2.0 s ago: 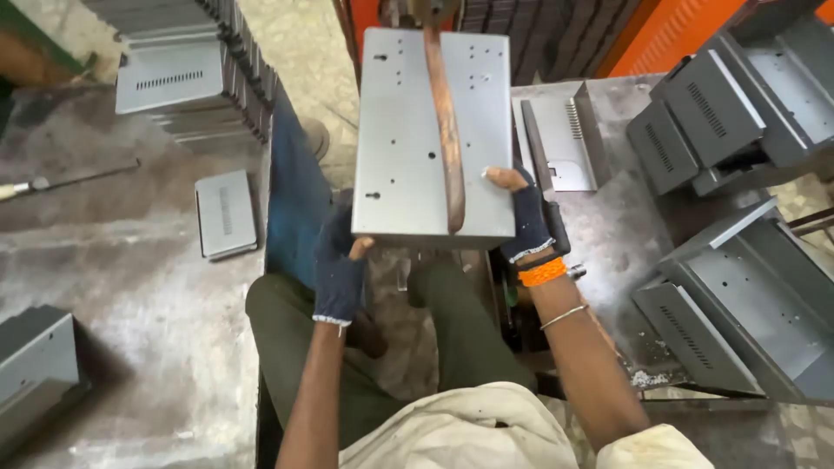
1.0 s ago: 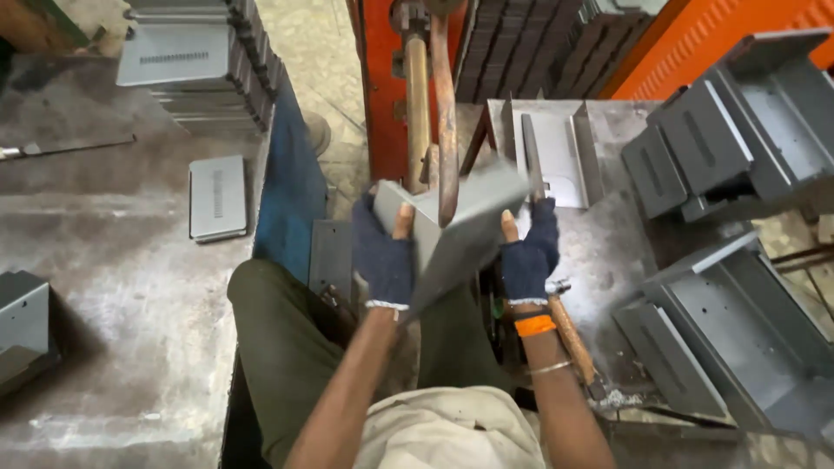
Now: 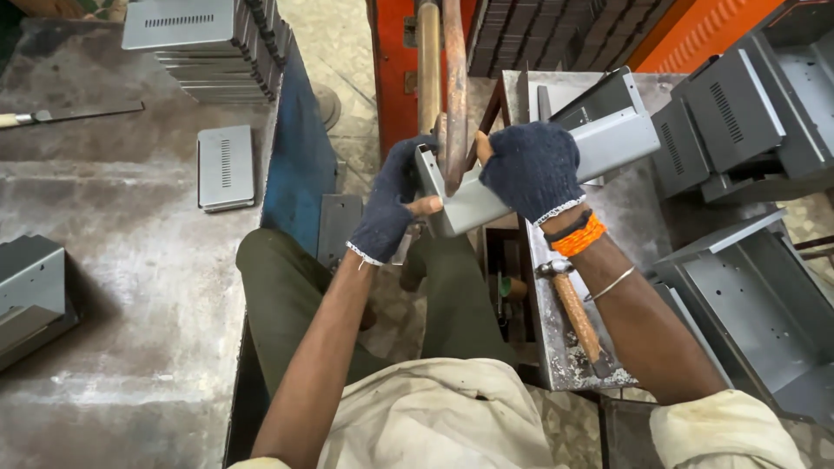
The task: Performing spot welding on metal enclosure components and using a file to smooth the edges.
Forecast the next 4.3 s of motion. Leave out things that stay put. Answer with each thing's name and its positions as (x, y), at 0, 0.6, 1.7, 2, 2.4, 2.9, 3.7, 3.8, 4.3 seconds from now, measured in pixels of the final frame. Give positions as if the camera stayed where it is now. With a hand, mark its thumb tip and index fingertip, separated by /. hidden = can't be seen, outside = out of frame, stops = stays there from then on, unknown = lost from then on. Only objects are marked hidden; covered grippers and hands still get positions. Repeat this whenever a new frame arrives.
grey sheet-metal enclosure: (534, 167) (534, 168) (525, 156) (532, 160) (528, 226) (510, 256) (513, 233) stops
wooden-handled ball-peen hammer: (576, 315) (576, 315) (576, 315) (576, 315) (576, 315) (572, 331) (565, 355) (527, 399) (507, 374)
left hand: (448, 200)/(427, 136) (447, 202)/(429, 143) (404, 180)/(420, 140) (375, 162)/(432, 153) (354, 186)/(385, 166) (413, 236)/(416, 267) (425, 238)/(428, 266) (425, 238)/(431, 266) (438, 239)/(435, 263)
right hand: (483, 153)/(496, 155) (482, 159)/(493, 159) (482, 144)/(490, 146) (481, 156)/(493, 155) (491, 191)/(502, 211) (560, 243)/(568, 250) (537, 355)/(547, 351) (501, 383)/(527, 352) (475, 328)/(485, 356)

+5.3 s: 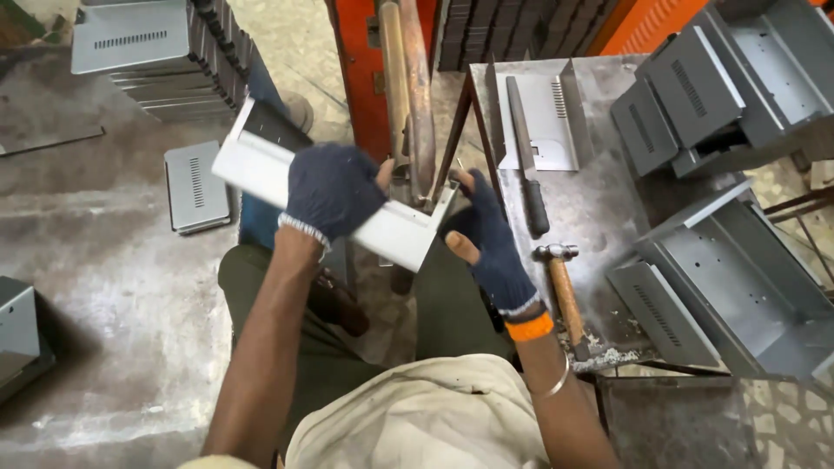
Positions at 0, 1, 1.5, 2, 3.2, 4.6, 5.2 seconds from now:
grey sheet-metal enclosure: (336, 195) (317, 151) (320, 156) (328, 141) (340, 185) (394, 288) (468, 287)
left hand: (388, 163)/(371, 191) (383, 130)/(362, 137) (377, 152)/(364, 146) (392, 119)/(370, 126) (392, 163)/(377, 178) (457, 258)/(437, 282) (377, 262)/(385, 243)
right hand: (437, 232)/(457, 172) (416, 207)/(439, 150) (419, 217)/(437, 162) (495, 153)/(440, 131) (444, 221)/(460, 161) (537, 258)/(492, 218) (572, 204)/(552, 251)

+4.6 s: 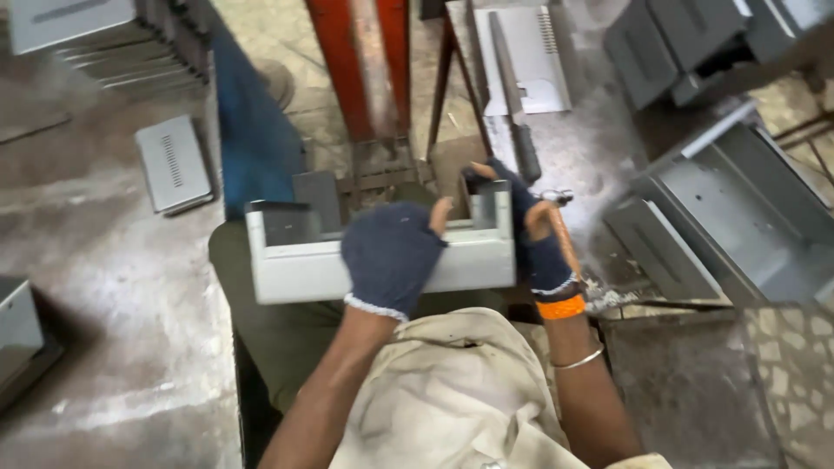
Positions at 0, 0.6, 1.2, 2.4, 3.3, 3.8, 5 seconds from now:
grey sheet-metal enclosure: (380, 250) (459, 245) (448, 231) (458, 226) (390, 224) (392, 230) (405, 233)
left hand: (443, 213)/(425, 240) (360, 224)/(367, 204) (346, 255)/(344, 193) (346, 236)/(357, 235) (273, 204)/(302, 199) (260, 219)/(297, 211) (275, 200)/(318, 194)
right hand: (524, 205)/(477, 169) (563, 151)/(545, 202) (511, 129)/(517, 169) (523, 141)/(530, 178) (497, 197)/(472, 143) (529, 175)/(473, 147) (544, 167)/(481, 151)

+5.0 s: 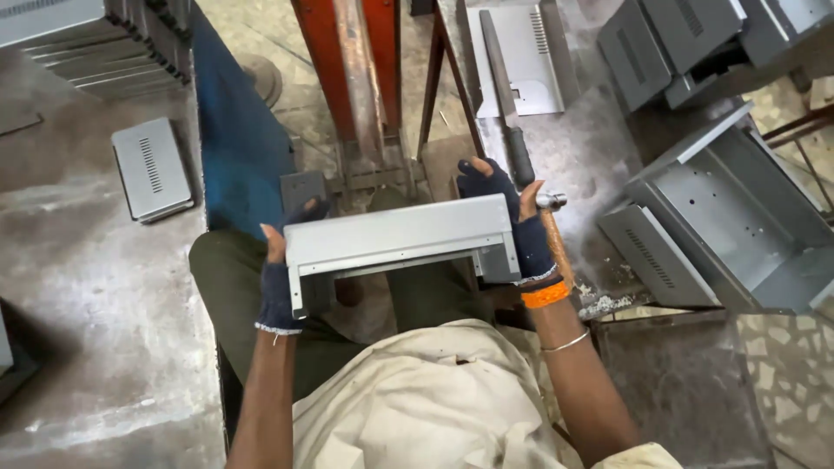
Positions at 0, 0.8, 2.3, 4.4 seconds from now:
grey sheet-metal enclosure: (401, 244) (401, 247) (690, 278) (753, 198)
left hand: (267, 211)/(312, 203) (288, 238)/(303, 226) (611, 298)/(549, 221) (650, 228)/(645, 173)
right hand: (544, 177)/(480, 159) (508, 264)/(502, 222) (821, 195)/(803, 207) (670, 304)/(686, 294)

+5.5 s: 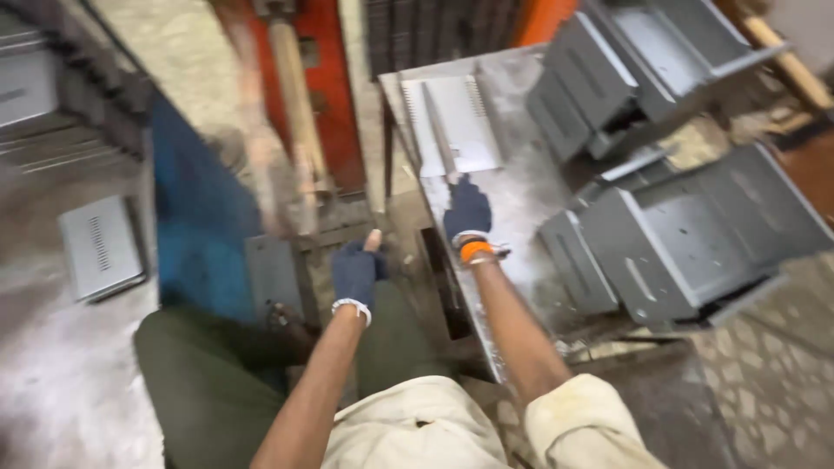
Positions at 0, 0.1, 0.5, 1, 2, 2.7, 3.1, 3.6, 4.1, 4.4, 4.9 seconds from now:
flat file with black handle: (448, 159) (440, 161) (389, 194) (318, 280) (309, 292) (302, 293) (299, 300) (298, 339) (310, 316) (308, 322) (315, 321)
left hand: (376, 238)/(378, 252) (327, 235)/(337, 251) (248, 140)/(251, 132) (289, 140)/(296, 123) (283, 144)/(285, 137) (284, 146)/(282, 135) (283, 162)/(293, 141) (289, 185)/(303, 180) (290, 164)/(298, 157) (291, 159)/(311, 156) (309, 166)/(316, 158)
right hand: (444, 200)/(466, 179) (450, 189)/(465, 180) (406, 270)/(415, 233) (352, 374)/(343, 298) (328, 306)/(313, 297) (323, 316)/(311, 303) (323, 326)/(306, 308) (331, 357)/(311, 344) (331, 329)/(317, 325) (335, 344)/(324, 347) (339, 331)/(322, 335)

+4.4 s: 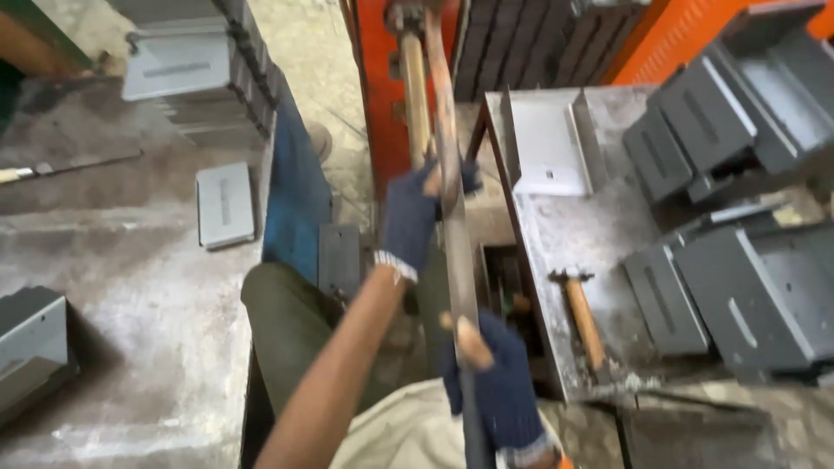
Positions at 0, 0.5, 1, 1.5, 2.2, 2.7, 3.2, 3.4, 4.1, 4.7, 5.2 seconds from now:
flat file with black handle: (461, 297) (466, 298) (465, 281) (455, 264) (455, 284) (484, 258) (483, 259) (480, 240) (478, 219) (420, 231) (409, 242)
left hand: (440, 162)/(450, 164) (455, 170)/(457, 166) (444, 159)/(458, 152) (433, 151)/(440, 149) (433, 160)/(446, 159) (427, 135)/(426, 137) (390, 148)/(392, 140) (366, 172)/(348, 160) (357, 239)/(353, 239) (303, 258)/(308, 263) (298, 296)/(288, 288)
right hand: (463, 328)/(450, 330) (467, 318)/(447, 320) (466, 302)/(449, 304) (461, 289)/(446, 302) (463, 304)/(452, 315) (481, 305)/(486, 283) (554, 325)/(536, 289) (583, 276)/(548, 247) (580, 193)/(544, 181) (510, 203)/(486, 195) (493, 204)/(473, 194)

